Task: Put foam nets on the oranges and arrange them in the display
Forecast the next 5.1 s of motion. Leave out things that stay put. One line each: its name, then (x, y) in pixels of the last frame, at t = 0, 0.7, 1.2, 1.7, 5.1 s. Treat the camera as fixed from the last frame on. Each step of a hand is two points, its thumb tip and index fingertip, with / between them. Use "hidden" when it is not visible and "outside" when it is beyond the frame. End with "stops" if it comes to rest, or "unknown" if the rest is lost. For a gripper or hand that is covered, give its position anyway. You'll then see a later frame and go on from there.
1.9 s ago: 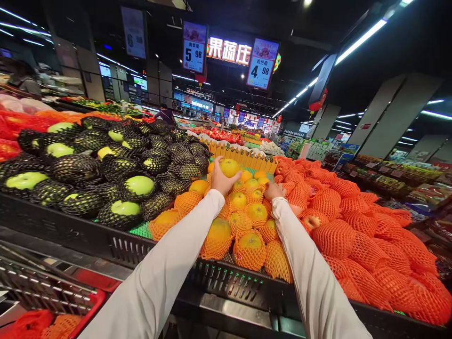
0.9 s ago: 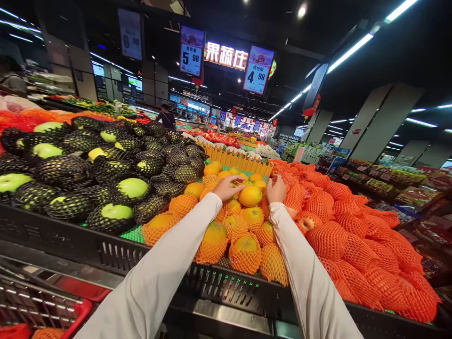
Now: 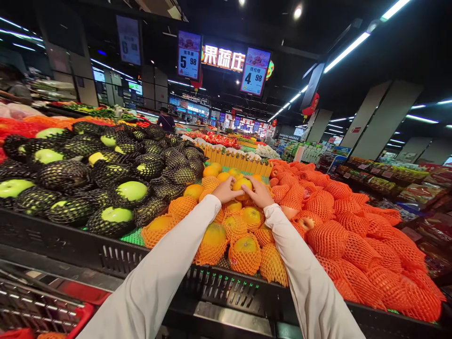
orange: (242, 187) (246, 198) (245, 198) (250, 183) (246, 196)
left hand: (245, 193)/(239, 184) (246, 186)/(245, 193) (245, 185)/(246, 191) unknown
right hand: (243, 185)/(243, 179) (248, 182)/(250, 189) (240, 207)/(243, 189) (243, 188)/(253, 173) (241, 191)/(244, 187)

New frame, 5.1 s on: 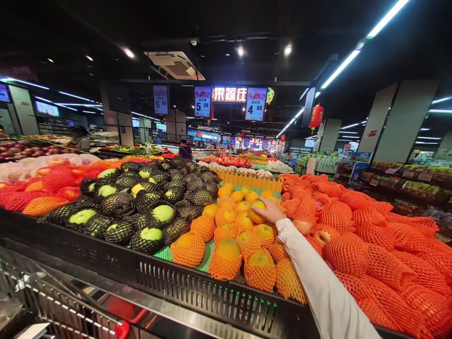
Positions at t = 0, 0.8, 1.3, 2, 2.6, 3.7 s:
orange foam net: hidden hidden (258, 189) (274, 194) (264, 187) (256, 199)
orange foam net: hidden hidden hidden (229, 192) (248, 202) hidden
right hand: (252, 207)/(254, 203) (251, 206)/(254, 202) (267, 194)/(259, 188) (276, 196)/(278, 190) (266, 192)/(266, 178) (265, 186)/(265, 177)

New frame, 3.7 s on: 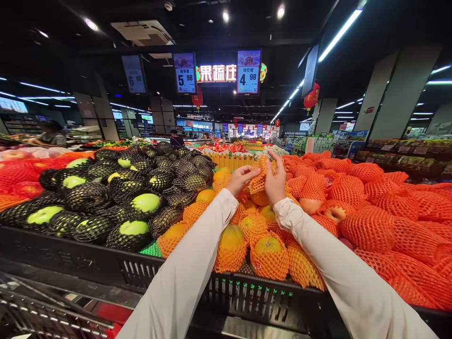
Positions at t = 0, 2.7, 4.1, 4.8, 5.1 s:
orange foam net: (258, 177) (261, 185) stops
right hand: (269, 160)/(267, 151) (273, 188)/(269, 181) (268, 187)/(270, 181) (260, 181)/(267, 184) (265, 191)/(270, 188)

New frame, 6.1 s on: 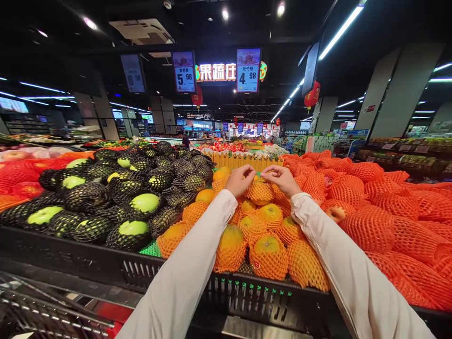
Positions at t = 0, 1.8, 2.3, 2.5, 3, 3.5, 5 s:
orange: (260, 191) (262, 179) (267, 174) (270, 172) (269, 173) (268, 174) (228, 160)
orange: (206, 197) (206, 197) hidden hidden hidden (205, 193) (266, 174)
orange foam net: (260, 189) (261, 183) (266, 177) (269, 176) (268, 177) (267, 178) (228, 164)
right hand: (260, 176)/(263, 176) (256, 186)/(260, 166) (260, 179)/(270, 161) (262, 177)/(273, 159) (262, 178)/(272, 161) (261, 178)/(271, 161) (223, 160)/(234, 152)

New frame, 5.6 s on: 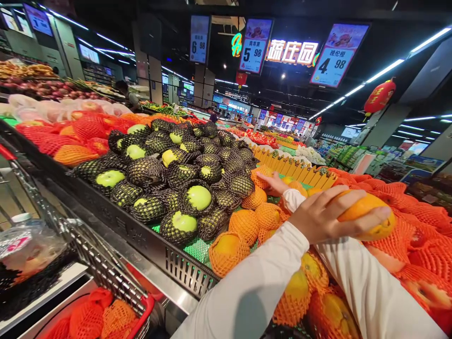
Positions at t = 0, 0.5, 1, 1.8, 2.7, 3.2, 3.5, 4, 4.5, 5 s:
orange: (366, 217) (362, 214) (326, 187) (289, 186) (338, 244) (334, 236) (320, 225) (330, 232) (335, 248) (332, 244)
orange foam net: (329, 230) (329, 230) (329, 230) (329, 230) (356, 226) (386, 223) (376, 234) (388, 236) (369, 242) (378, 255)
left hand: (351, 219)/(378, 217) (347, 214)/(371, 209) (322, 195)/(317, 175) (288, 195)/(278, 172) (341, 260)/(328, 231) (338, 238)/(323, 215) (322, 209)/(312, 207) (337, 228)/(320, 207) (341, 244)/(335, 216) (332, 244)/(331, 217)
right hand: (256, 177)/(265, 173) (270, 185)/(276, 175) (296, 206)/(296, 195) (348, 216)/(353, 221) (332, 216)/(333, 217) (351, 218)/(352, 218) (344, 230)/(342, 232) (359, 215)/(351, 214) (343, 229)/(338, 222) (359, 224)/(351, 228)

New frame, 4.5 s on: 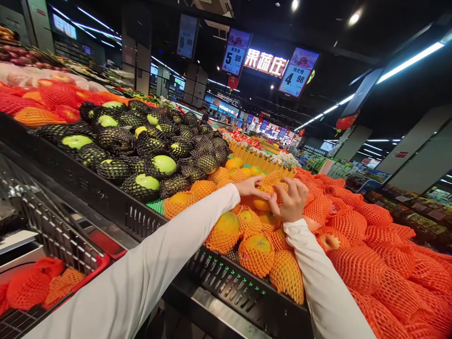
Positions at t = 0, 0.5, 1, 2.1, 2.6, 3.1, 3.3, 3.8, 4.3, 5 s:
orange foam net: (274, 185) (277, 191) (275, 194) (271, 196) (270, 193) (269, 191) (268, 192) (269, 193) (269, 195) (270, 197)
left hand: (270, 200)/(275, 186) (266, 202)/(273, 188) (265, 201)/(274, 184) (270, 186)/(263, 182) (262, 183)/(262, 181) (261, 184)/(263, 182) (261, 185)/(263, 182) (261, 189)/(261, 186) (265, 181)/(259, 189) (264, 186)/(258, 189)
right hand: (275, 192)/(274, 188) (286, 188)/(281, 191) (274, 199)/(278, 188) (273, 194)/(271, 186) (259, 200)/(271, 183) (257, 199)/(271, 183) (258, 196)/(267, 184) (259, 194)/(273, 189) (265, 191)/(270, 196) (277, 188)/(274, 187)

